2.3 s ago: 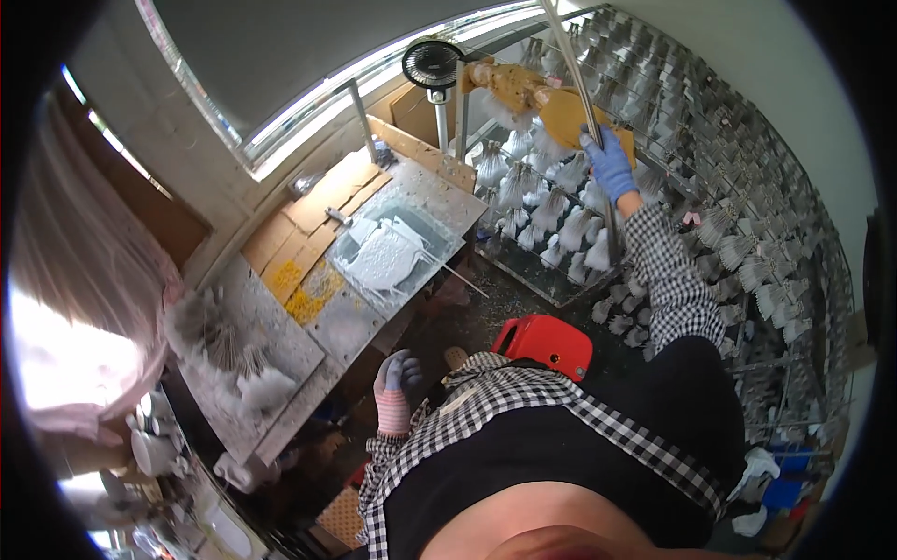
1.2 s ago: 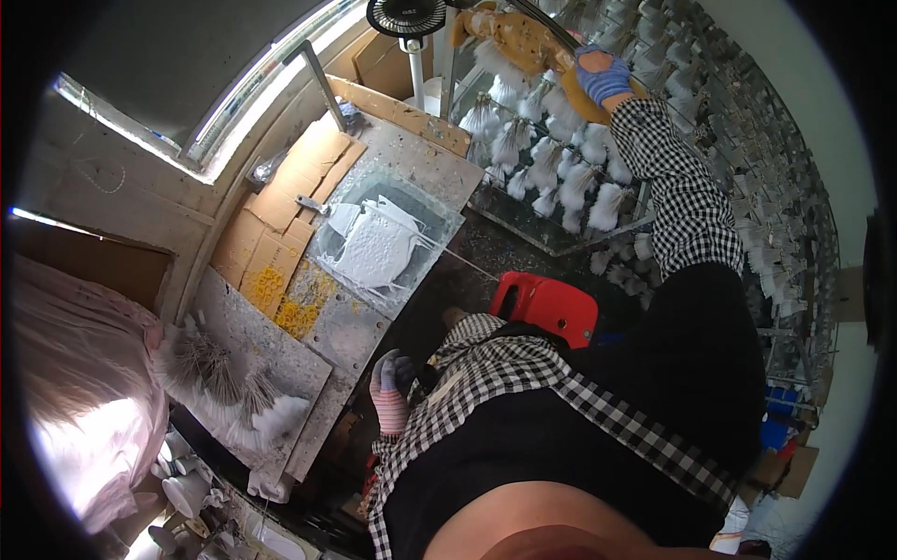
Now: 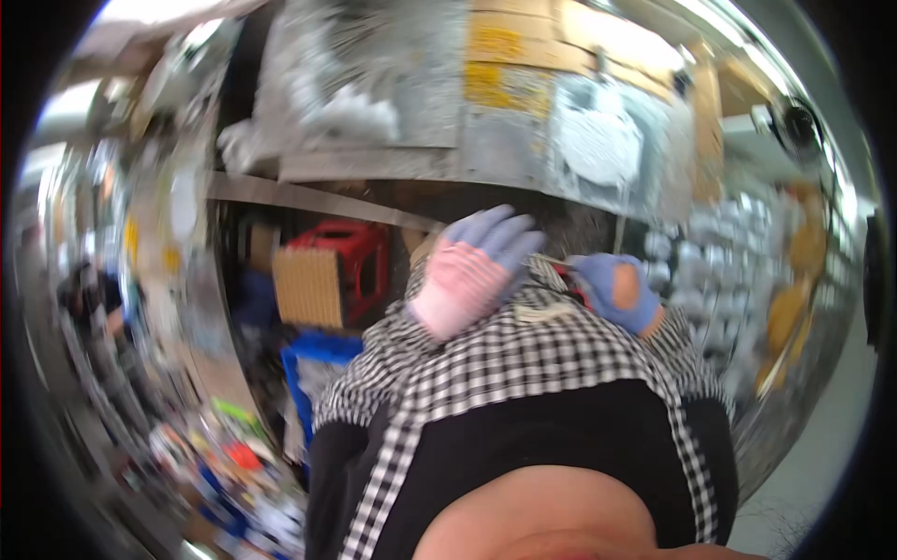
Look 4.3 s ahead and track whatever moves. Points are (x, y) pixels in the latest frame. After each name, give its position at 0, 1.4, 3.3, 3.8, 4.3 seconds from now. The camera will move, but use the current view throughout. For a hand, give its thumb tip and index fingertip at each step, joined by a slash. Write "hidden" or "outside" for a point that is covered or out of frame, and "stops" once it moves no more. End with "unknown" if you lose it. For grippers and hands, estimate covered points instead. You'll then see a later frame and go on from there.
long thin metal rod: (406, 220) (539, 8) (579, 105) (603, 16) hidden
red plastic stool: (572, 286) (553, 345) hidden hidden hidden
left hand: (521, 267)/(539, 246) (434, 152)/(432, 149) (408, 196)/(405, 194) (376, 72)/(376, 72) unknown
right hand: (587, 282)/(576, 267) (598, 374)/(601, 391) (713, 59)/(701, 58) (757, 26)/(748, 24) outside

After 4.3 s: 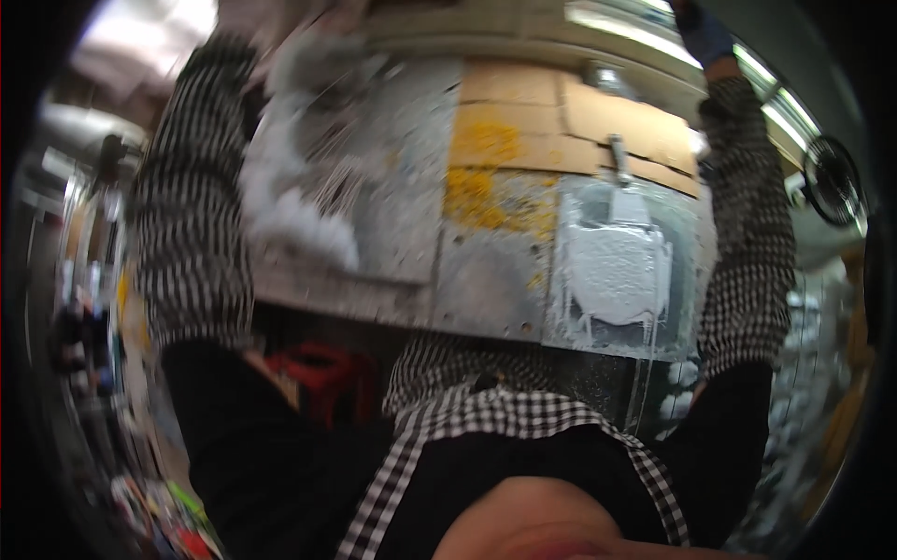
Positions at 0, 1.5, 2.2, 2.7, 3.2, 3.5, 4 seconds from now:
bundle of white wire-handled brushes: (322, 214) (322, 214) (322, 214) (322, 214) (322, 214) (322, 214) (303, 205)
left hand: outside outside (297, 10)/(280, 7) outside (331, 284)/(332, 266) (367, 331)/(362, 315) (339, 195)/(324, 175)
right hand: (704, 3)/outside outside outside outside (686, 2)/(701, 1) (679, 1)/(695, 1) (607, 59)/(596, 54)

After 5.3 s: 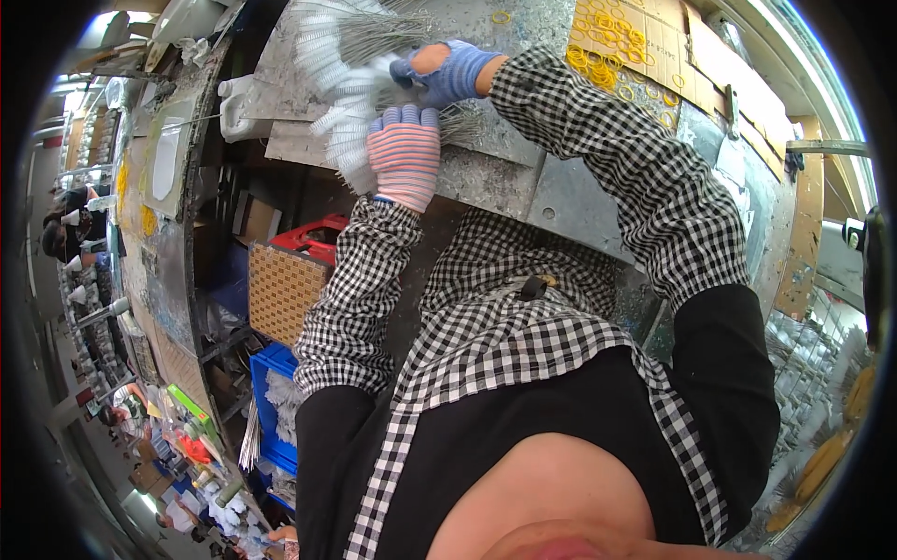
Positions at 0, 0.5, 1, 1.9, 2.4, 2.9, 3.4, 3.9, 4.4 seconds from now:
bundle of white wire-handled brushes: (381, 134) (391, 143) (391, 132) (451, 193) (573, 202) (537, 173) (581, 161) (610, 176) (540, 190)
left hand: (424, 128)/(425, 111) (429, 138)/(430, 118) (430, 135)/(433, 119) (474, 189)/(472, 168) (613, 217)/(623, 170) (605, 159)/(603, 104) (655, 173)/(661, 144) (653, 182)/(661, 150) (513, 61)/(531, 53)
right hand: (419, 92)/(406, 75) (422, 76)/(401, 63) (426, 101)/(407, 76) (447, 41)/(437, 27) (614, 154)/(580, 122) (682, 240)/(665, 203) (560, 230)/(536, 127) (594, 204)/(580, 90) (585, 185)/(555, 174)

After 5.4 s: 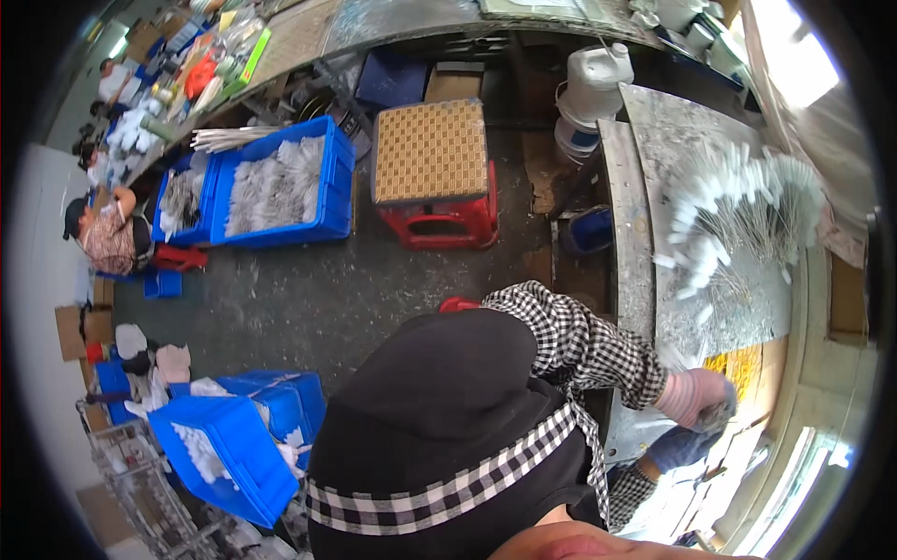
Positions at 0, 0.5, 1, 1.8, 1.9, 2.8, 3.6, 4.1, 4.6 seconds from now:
bundle of white wire-handled brushes: (697, 392) (694, 413) (689, 409) (697, 432) (710, 436) (668, 419) (642, 422) (651, 427) (653, 423)
left hand: (719, 430)/(738, 410) (702, 442)/(709, 434) (688, 459)/(701, 446) (698, 457)/(710, 444) (717, 459)/(735, 437) (725, 425)/(740, 420) (692, 438)/(703, 440) (675, 438)/(687, 451) (684, 432)/(692, 450)
right hand: (709, 420)/(727, 419) (701, 437)/(713, 429) (742, 453)/(760, 435) (721, 438)/(776, 383) (725, 455)/(784, 409) (668, 397)/(685, 389) (676, 415)/(695, 406) (657, 391)/(672, 391) (657, 392)/(668, 391)

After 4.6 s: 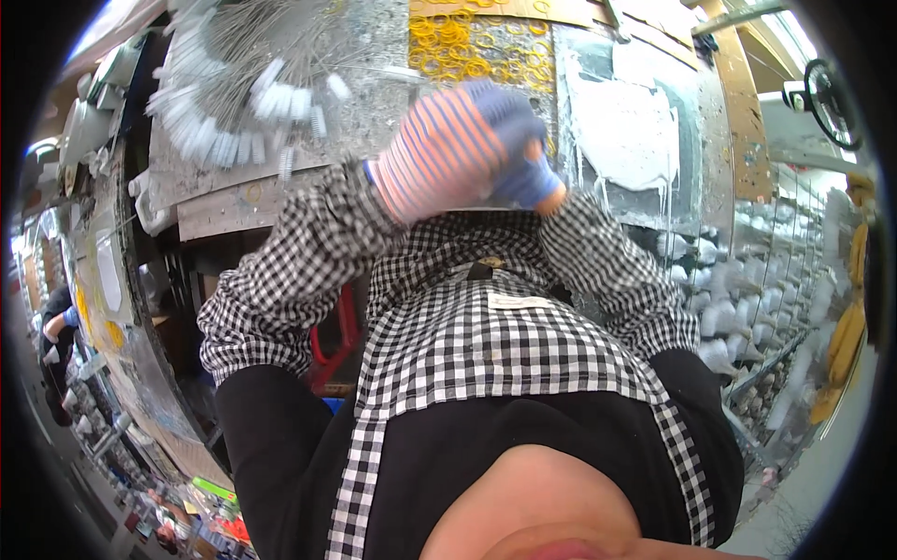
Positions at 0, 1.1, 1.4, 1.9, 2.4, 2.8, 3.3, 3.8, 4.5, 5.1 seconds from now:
bundle of white wire-handled brushes: (491, 161) (606, 128) (610, 128) (613, 131) (613, 131) (612, 131) (620, 140) (627, 135) (548, 67) (445, 59)
left hand: (503, 120)/(538, 106) (681, 97)/(692, 95) (694, 98)/(703, 98) (698, 100)/(708, 102) (686, 83)/(700, 86) (691, 96)/(704, 97) (693, 117)/(711, 117) (704, 117)/(720, 118) (603, 98)/(625, 77) (469, 75)/(494, 71)
right hand: (455, 139)/(456, 119) (602, 82)/(595, 65) (615, 89)/(620, 74) (609, 85)/(611, 69) (605, 86)/(599, 73) (621, 79)/(610, 60) (618, 85)/(618, 62) (641, 82)/(635, 65) (552, 112)/(568, 68) (503, 71)/(501, 67)

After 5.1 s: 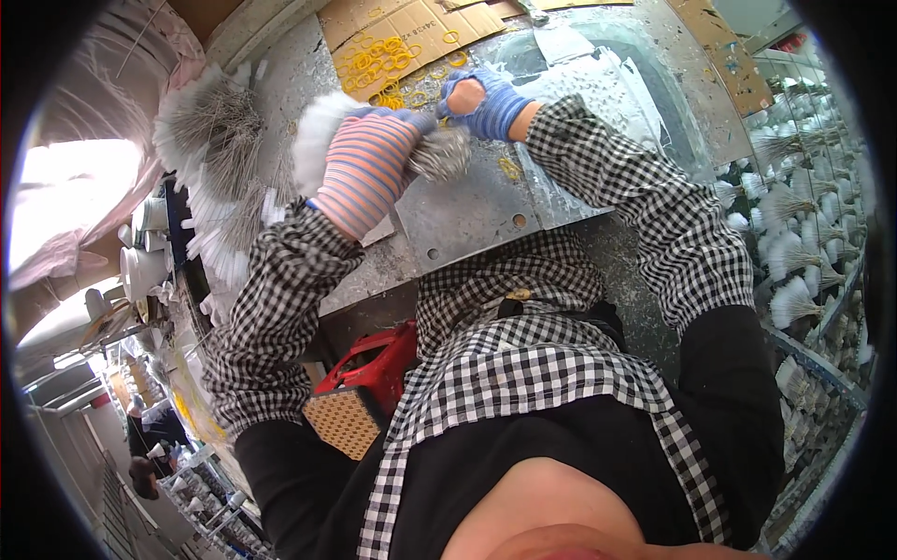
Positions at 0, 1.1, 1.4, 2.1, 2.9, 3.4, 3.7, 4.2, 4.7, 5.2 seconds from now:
bundle of white wire-handled brushes: (381, 146) (400, 164) (419, 152) (421, 144) (435, 160) (437, 159) (419, 163) (428, 161) (458, 96) (582, 101)
yellow rubber band: (443, 115) (448, 88) (492, 159) hidden hidden hidden hidden (347, 122) (422, 23) hidden
left hand: (408, 147)/(424, 134) (432, 133)/(425, 110) (477, 155)/(477, 131) (465, 143)/(452, 103) (432, 175)/(461, 155) (418, 178)/(444, 151) (393, 178)/(425, 143) (404, 137)/(418, 118) (465, 72)/(463, 47) (606, 38)/outside
right hand: (458, 112)/(456, 109) (435, 113)/(408, 34) (444, 73)/(465, 45) (393, 166)/(364, 88) outside/(339, 548) (519, 426)/(495, 414) (568, 340)/(543, 337) (585, 155)/(572, 146) (528, 150)/(535, 113) (591, 86)/(600, 74)

